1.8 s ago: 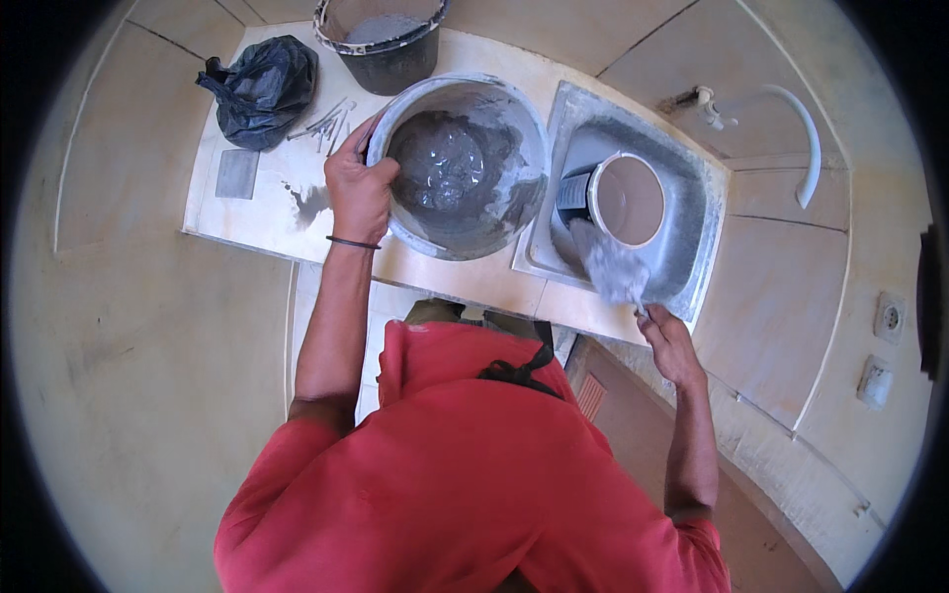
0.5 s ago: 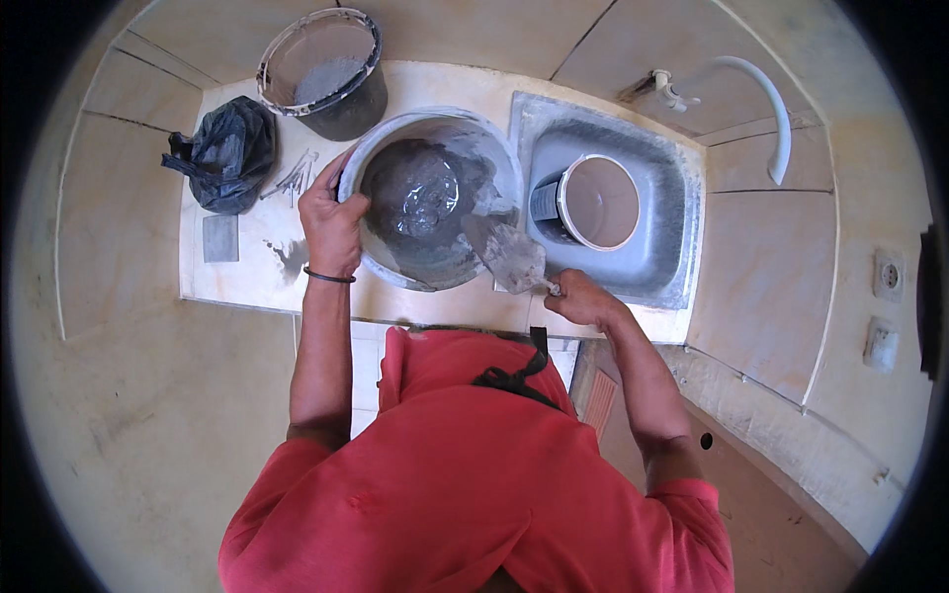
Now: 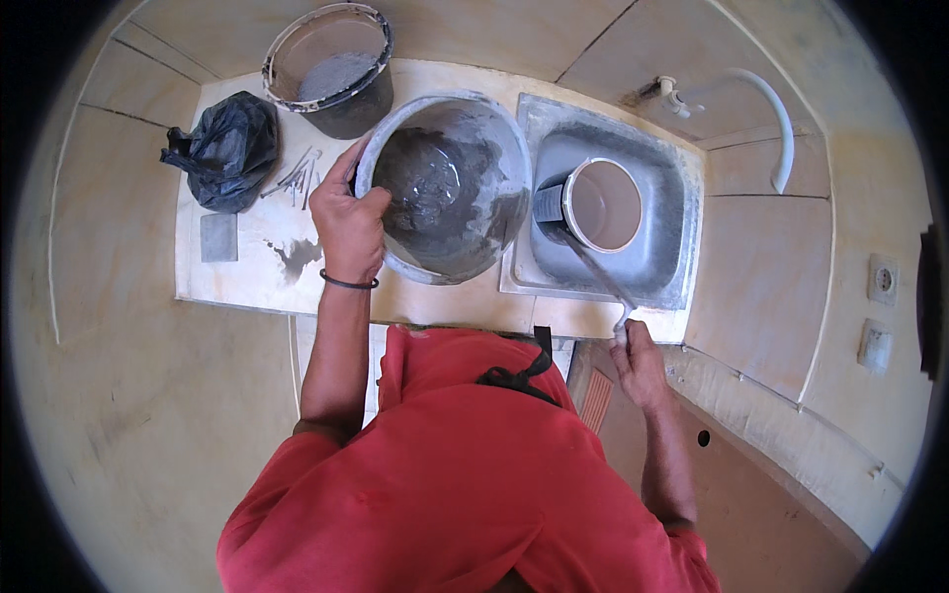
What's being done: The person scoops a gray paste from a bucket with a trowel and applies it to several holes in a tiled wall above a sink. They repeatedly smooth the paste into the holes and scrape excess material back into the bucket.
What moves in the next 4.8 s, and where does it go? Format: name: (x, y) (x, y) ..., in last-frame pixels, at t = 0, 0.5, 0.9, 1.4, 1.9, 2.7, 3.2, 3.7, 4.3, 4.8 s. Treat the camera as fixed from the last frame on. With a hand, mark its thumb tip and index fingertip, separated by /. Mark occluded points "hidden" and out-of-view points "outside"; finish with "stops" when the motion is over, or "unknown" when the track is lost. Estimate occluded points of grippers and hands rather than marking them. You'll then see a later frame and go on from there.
gray bucket of paste: (443, 188) (438, 172) (456, 180) (543, 187) (573, 191) (468, 236) (265, 238) (235, 225) stops
metal trowel with wooden handle: (599, 276) (553, 282) (570, 248) (586, 264) (619, 224) (735, 268) hidden hidden hidden hidden
left hand: (382, 194)/(370, 137) (399, 226)/(386, 141) (420, 258)/(417, 168) (477, 269)/(489, 176) (501, 275)/(494, 183) (398, 255)/(371, 195) (218, 298)/(191, 244) (187, 282)/(174, 236) stops
right hand: (613, 344)/(626, 333) (581, 344)/(595, 322) (596, 312)/(610, 291) (621, 318)/(633, 296) (637, 285)/(655, 269) (719, 328)/(750, 325) unknown

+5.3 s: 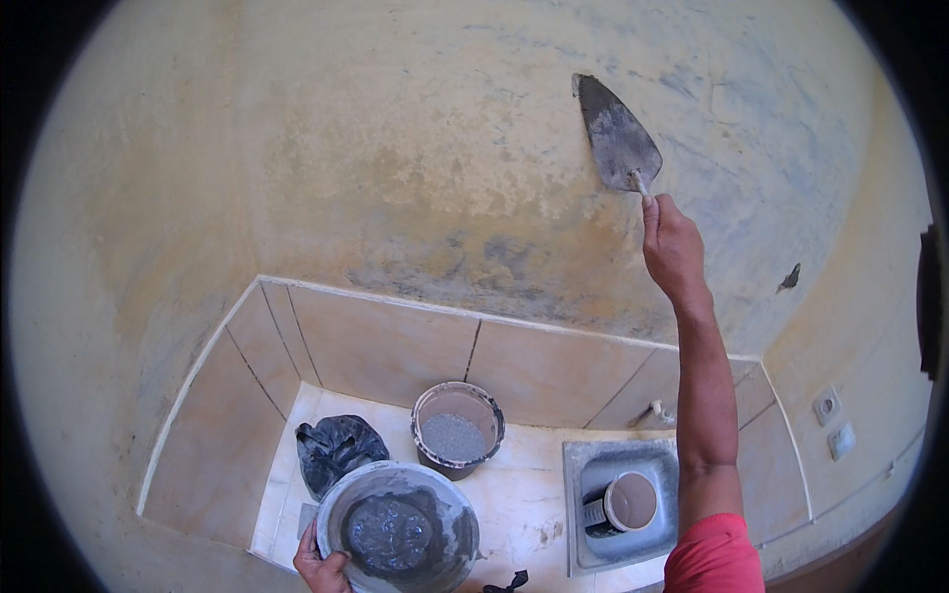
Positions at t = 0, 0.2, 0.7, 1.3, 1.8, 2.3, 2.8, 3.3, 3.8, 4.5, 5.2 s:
gray bucket of paste: (397, 531) (398, 532) (397, 537) (400, 542) (414, 540) (414, 543) (433, 540) (453, 537) (514, 535) (524, 525) (524, 521)
metal trowel with wooden handle: (621, 139) (618, 141) (622, 142) (623, 150) (613, 153) (623, 173) (617, 177) (631, 189) (626, 491) (555, 537) (541, 524)
left hand: (347, 559)/(321, 514) (348, 559)/(322, 516) (348, 562)/(321, 520) (351, 571)/(326, 524) (361, 567)/(337, 521) (360, 571)/(335, 525) (377, 565)/(356, 519) (396, 556)/(378, 509) (469, 537)/(469, 496) (496, 503)/(511, 476) (506, 499)/(519, 473)
right hand: (649, 200)/(655, 218) (649, 200)/(653, 221) (651, 207)/(654, 227) (651, 216)/(650, 233) (639, 215)/(645, 226) (640, 227)/(638, 244) (634, 232)/(635, 247) (647, 246)/(646, 261) (645, 533)/(653, 519) (601, 547)/(600, 535) (582, 533)/(582, 524)

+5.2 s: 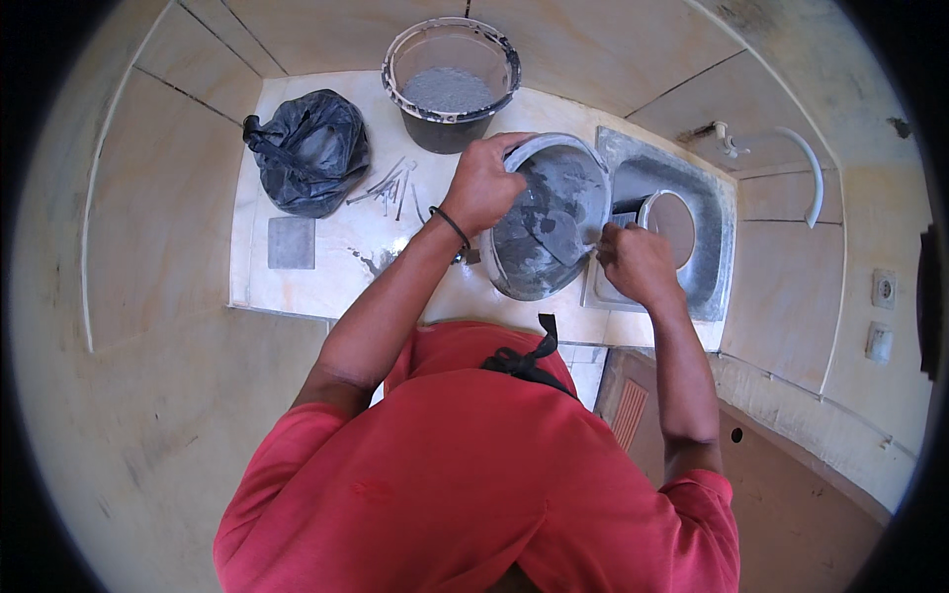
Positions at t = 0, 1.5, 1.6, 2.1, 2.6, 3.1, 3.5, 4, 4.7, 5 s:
gray bucket of paste: (540, 216) (507, 209) (515, 210) (524, 216) (510, 213) stops
metal trowel with wooden handle: (560, 227) (675, 190) (667, 210) (661, 214) (763, 68) hidden hidden hidden hidden hidden
left hand: (518, 179)/(539, 144) (449, 208)/(446, 162) (452, 209)/(449, 165) (468, 213)/(468, 163) (451, 210)/(446, 167) stops
right hand: (610, 254)/(612, 241) (674, 235)/(690, 202) (670, 251)/(683, 226) (664, 265)/(683, 252) (764, 140)/(786, 133) unknown

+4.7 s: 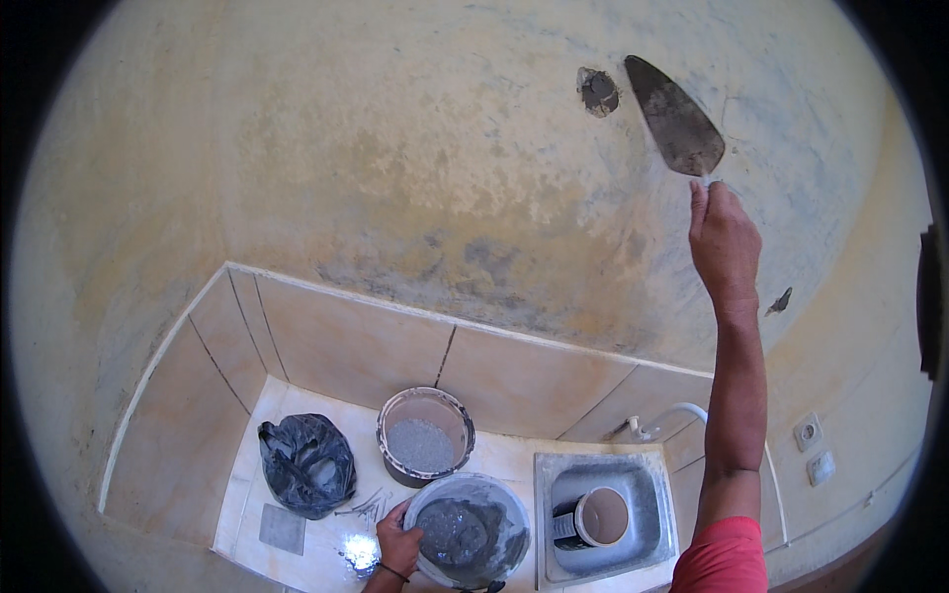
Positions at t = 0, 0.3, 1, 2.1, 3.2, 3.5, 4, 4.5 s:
metal trowel with wooden handle: (679, 123) (692, 145) (646, 135) (645, 155) (738, 221) (722, 198) (742, 206) (708, 201)
right hand: (697, 188)/(711, 205) (707, 218)/(723, 226) (674, 206)/(693, 213) (660, 219)/(673, 236) (736, 273)/(719, 285) (732, 251)/(714, 266) (740, 252)/(731, 268) (714, 250)/(701, 271)

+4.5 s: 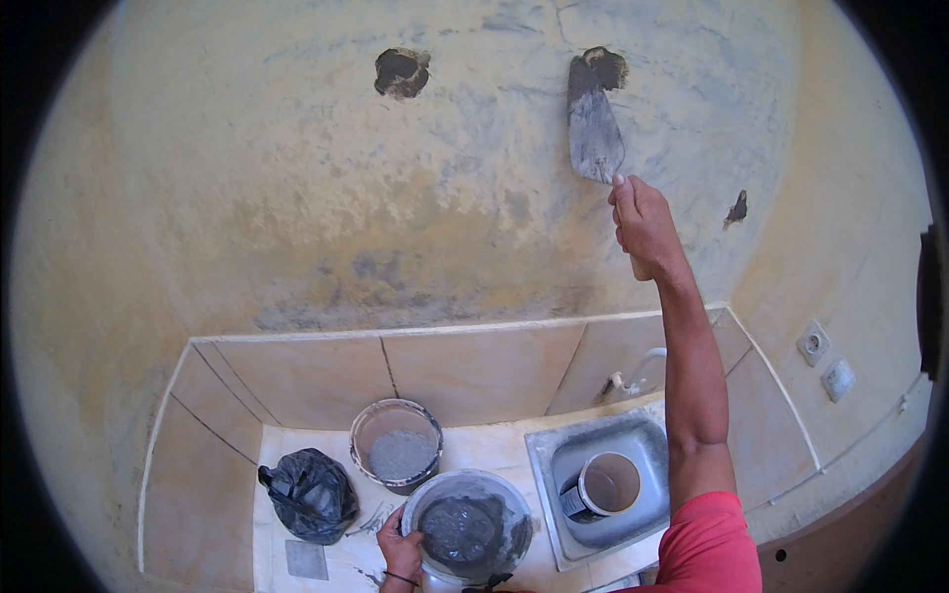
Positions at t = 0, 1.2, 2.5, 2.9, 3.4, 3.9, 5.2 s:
metal trowel with wooden handle: (595, 127) (561, 157) (640, 128) (617, 120) (601, 141) (629, 127) (604, 149)
right hand: (618, 177)/(616, 205) (598, 204)/(584, 236) (644, 176)/(646, 194) (630, 172)/(612, 201) (614, 188)/(602, 218) (639, 178)/(622, 205) (617, 199)/(621, 214)

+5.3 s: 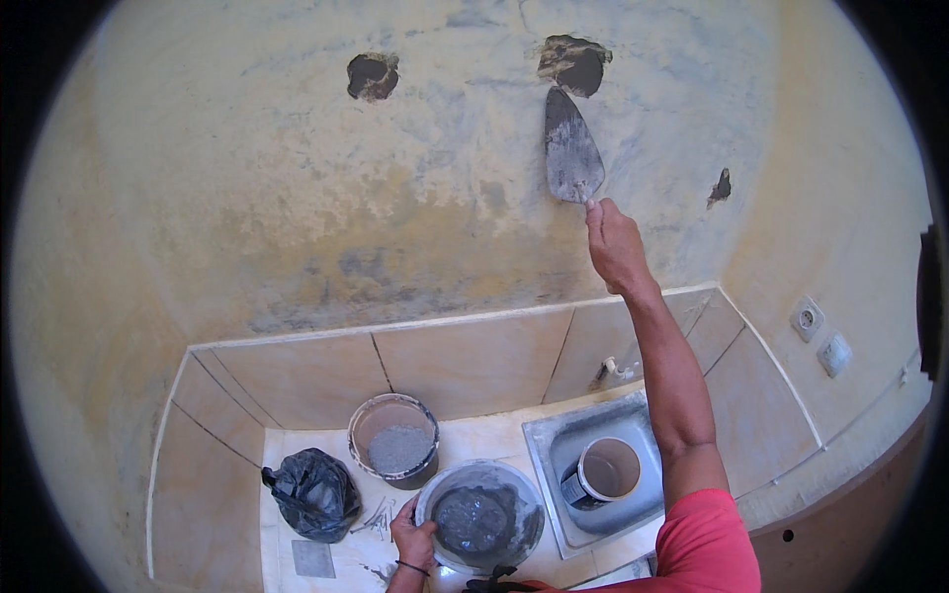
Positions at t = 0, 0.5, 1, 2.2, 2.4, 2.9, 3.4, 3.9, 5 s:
metal trowel with wooden handle: (572, 151) (545, 115) (528, 145) (573, 115) (563, 117) (585, 170) (511, 451) (536, 511) (589, 540)
left hand: (436, 525)/(426, 495) (436, 525)/(426, 496) (437, 525)/(428, 496) (433, 531)/(422, 501) (429, 532)/(417, 501) (430, 530)/(417, 500) (421, 532)/(407, 503) (424, 528)/(411, 500) (428, 525)/(419, 493)
right hand: (593, 199)/(597, 215) (571, 165)/(569, 195) (565, 191)/(557, 220) (595, 158)/(584, 185) (586, 159)/(576, 186) (596, 221)/(584, 248) (549, 481)/(552, 495) (565, 537)/(570, 546) (618, 552)/(634, 553)

